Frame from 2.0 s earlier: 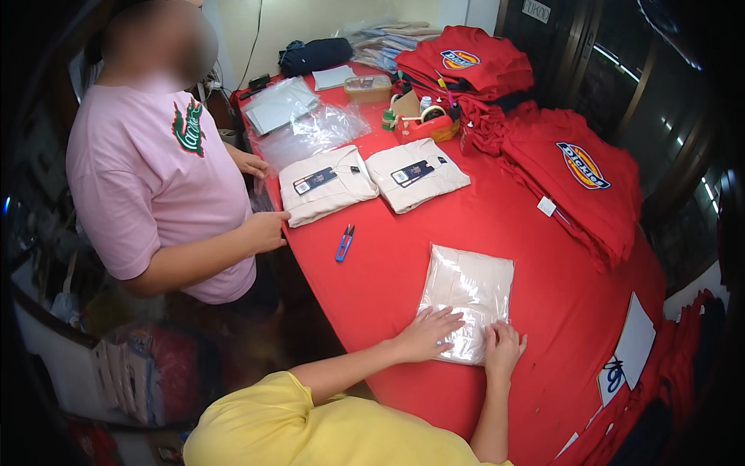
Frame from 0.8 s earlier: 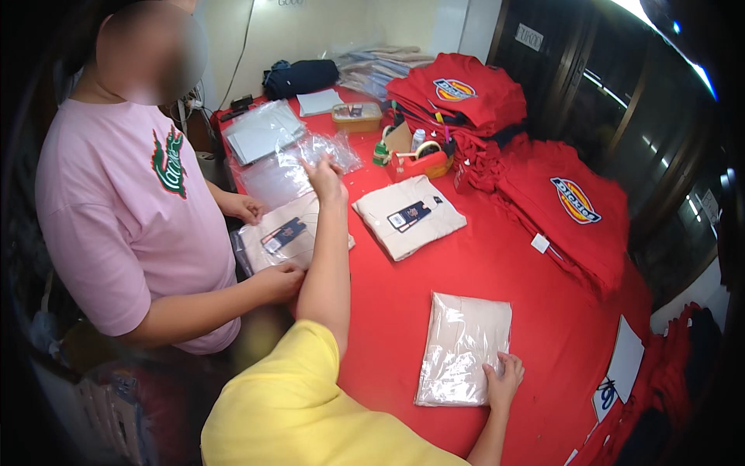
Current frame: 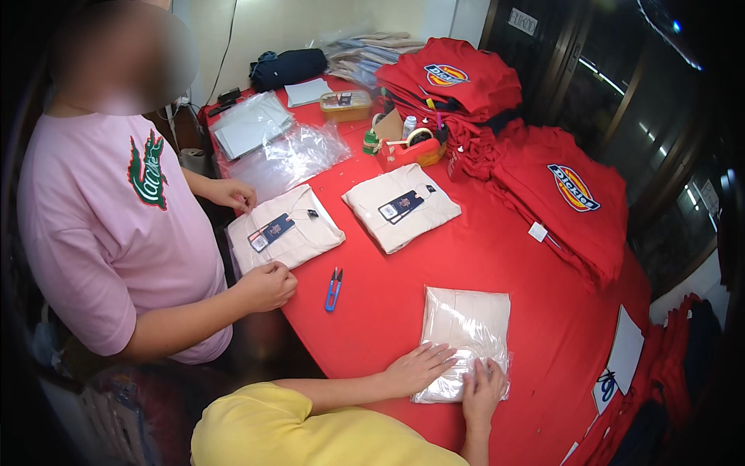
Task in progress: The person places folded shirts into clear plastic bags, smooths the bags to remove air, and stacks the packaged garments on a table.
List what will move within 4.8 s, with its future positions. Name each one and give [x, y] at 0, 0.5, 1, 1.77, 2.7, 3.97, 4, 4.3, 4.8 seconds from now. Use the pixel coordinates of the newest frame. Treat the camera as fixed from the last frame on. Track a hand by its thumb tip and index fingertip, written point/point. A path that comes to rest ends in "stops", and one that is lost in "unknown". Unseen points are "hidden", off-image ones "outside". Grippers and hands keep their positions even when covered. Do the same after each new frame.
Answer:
beige shirt in clear bag: [464, 343] [464, 343] [463, 348] [459, 365] [447, 374] [431, 367] [431, 369] [441, 302] [431, 267]
left hand: [435, 374]/[454, 357] [462, 380]/[476, 360] [459, 382]/[477, 364] [388, 412]/[417, 369] [421, 321]/[432, 312] [411, 337]/[416, 321] [412, 339]/[419, 321] [404, 274]/[410, 252] [396, 236]/[399, 218]
right hand: [467, 377]/[481, 364] [489, 361]/[510, 356] [501, 363]/[502, 363] [494, 369]/[497, 365] [526, 386]/[500, 367] [468, 387]/[475, 368] [469, 387]/[478, 367] [476, 336]/[493, 308] [479, 280]/[479, 273]

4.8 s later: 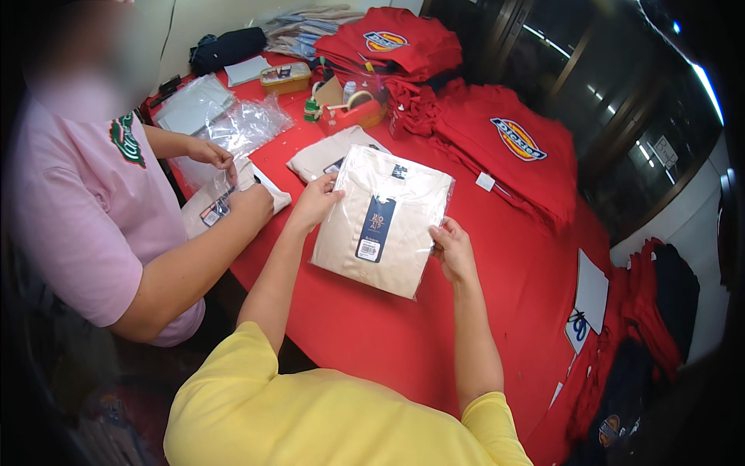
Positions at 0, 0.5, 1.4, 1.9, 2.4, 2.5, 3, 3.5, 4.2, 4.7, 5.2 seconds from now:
beige shirt in clear bag: [382, 220] [388, 229] [388, 244] [414, 269] [415, 267] [415, 267] [415, 267] [415, 267] [415, 267] [415, 267] [423, 286]
left hand: [344, 194]/[345, 176] [344, 199]/[347, 189] [353, 215]/[353, 203] [390, 237]/[383, 220] [403, 247]/[416, 243] [466, 305]/[484, 309] [336, 312]/[340, 285] [337, 194]/[332, 178] [390, 216]/[373, 190] [376, 231]/[366, 218] [391, 251]/[390, 243]
right hand: [431, 228]/[430, 221] [433, 235]/[434, 221] [435, 249]/[435, 240] [473, 300]/[476, 293] [469, 314]/[466, 308] [471, 316]/[468, 309] [472, 315]/[468, 309] [471, 314]/[468, 309] [471, 315]/[468, 309] [459, 279]/[459, 279] [467, 298]/[466, 296]

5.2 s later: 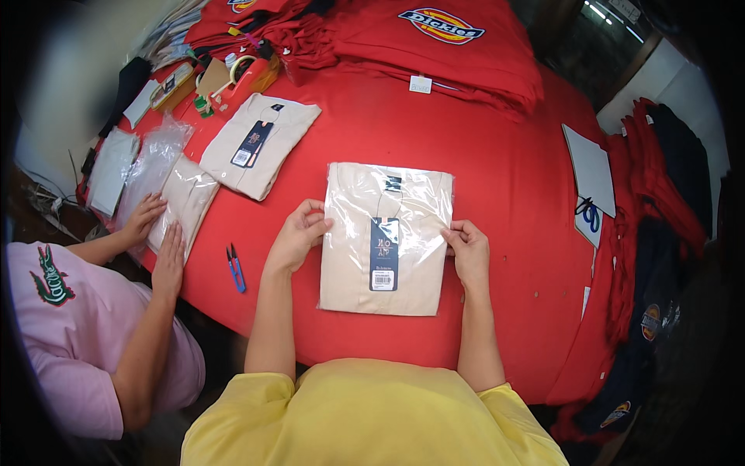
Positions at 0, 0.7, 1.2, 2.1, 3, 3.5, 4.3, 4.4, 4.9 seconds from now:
beige shirt in clear bag: [385, 239] [375, 156] stops
left hand: [331, 215]/[331, 205] [351, 196]/[346, 186] [168, 248]/[171, 243] [354, 329]/[353, 319] [397, 465]/outside [414, 441]/[406, 439] [409, 436]/[400, 434] [405, 438]/[396, 436] [301, 381]/[291, 372]
right hand: [446, 228]/[445, 225] [460, 200]/[455, 198] [460, 198]/[454, 199] [458, 195]/[454, 189] unknown

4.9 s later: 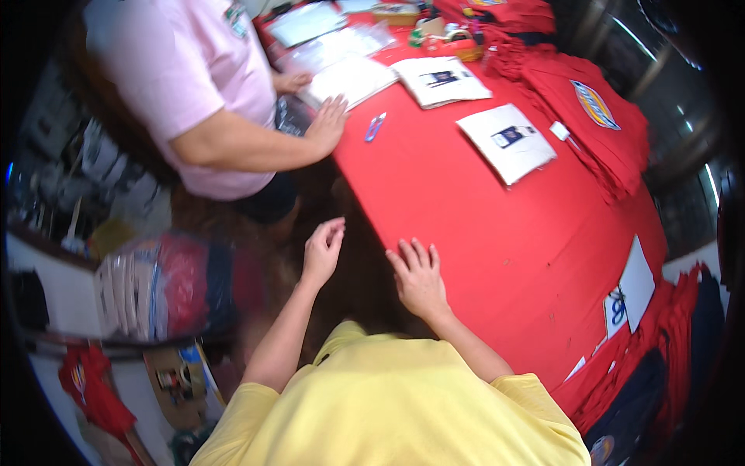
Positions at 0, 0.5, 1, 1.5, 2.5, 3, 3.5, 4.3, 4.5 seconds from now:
left hand: [339, 235]/[340, 223] [404, 201]/[406, 193] [469, 212]/[471, 209] [437, 117]/[444, 97] [498, 144]/[505, 136] [506, 150]/[511, 144] [442, 188]/[447, 183] [453, 181]/[458, 179] [475, 186]/[480, 184]
right hand: [400, 275]/[393, 251] [426, 263]/[429, 254] [484, 276]/[485, 269] [512, 229]/[517, 227] [502, 194]/[506, 185] [500, 195]/[506, 186] [509, 165]/[520, 162] [555, 262]/[554, 259] [554, 263]/[553, 260]

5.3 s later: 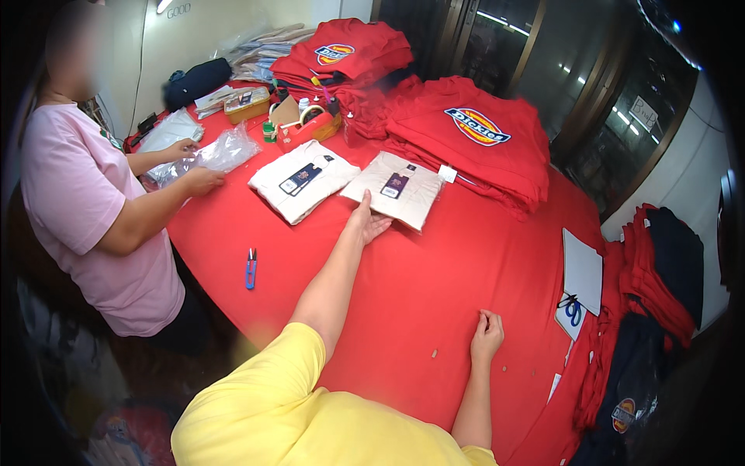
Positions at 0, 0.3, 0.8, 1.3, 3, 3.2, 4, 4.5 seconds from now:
beige shirt in clear bag: [395, 188] [394, 235] [273, 63] hidden hidden hidden hidden hidden
left hand: [372, 194]/[380, 208] [376, 234]/[384, 229] [245, 56]/[258, 59] [403, 293]/[403, 272] [400, 296]/[402, 277] unknown

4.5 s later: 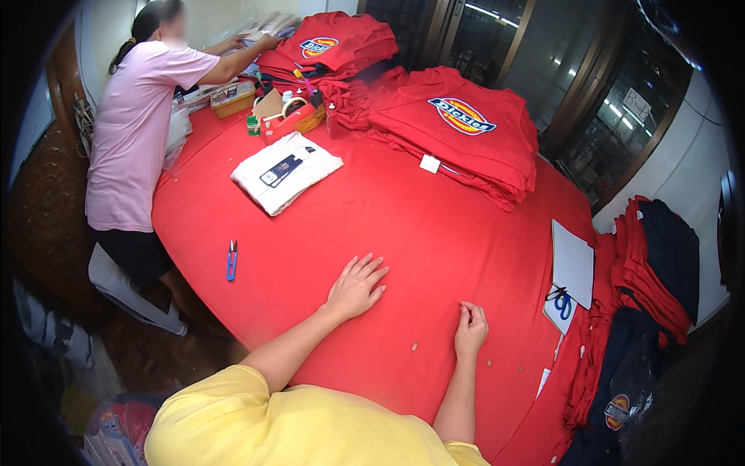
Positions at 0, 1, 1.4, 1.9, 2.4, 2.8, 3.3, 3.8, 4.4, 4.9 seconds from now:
beige shirt in clear bag: hidden hidden [395, 212] [395, 212] [384, 206] [353, 214] [328, 264] stops
beige shirt in clear bag: hidden hidden [427, 276] [427, 276] [432, 286] [439, 292] [366, 228] [355, 221] [335, 218] [335, 218]
bagged beige shirt with orange-marked tag: hidden hidden [426, 353] [426, 353] [426, 353] [426, 353] [426, 353] [426, 353] [444, 336] [392, 244]
left hand: [383, 288]/[384, 268] [383, 287]/[385, 268] [416, 380]/[427, 367] [393, 412]/[407, 408] [350, 251]/[354, 223] [355, 259]/[347, 236] [302, 214]/[301, 213] [310, 220]/[299, 213] [296, 211]/[287, 210] [272, 225]/[274, 213]
right hand: [466, 308]/[463, 305] [468, 309]/[465, 307] [484, 306]/[482, 299] [481, 292]/[479, 288] [456, 296]/[474, 283] [476, 303]/[491, 292] [413, 247]/[427, 232] [493, 340]/[508, 332] [485, 348]/[492, 334] [458, 252]/[465, 239]

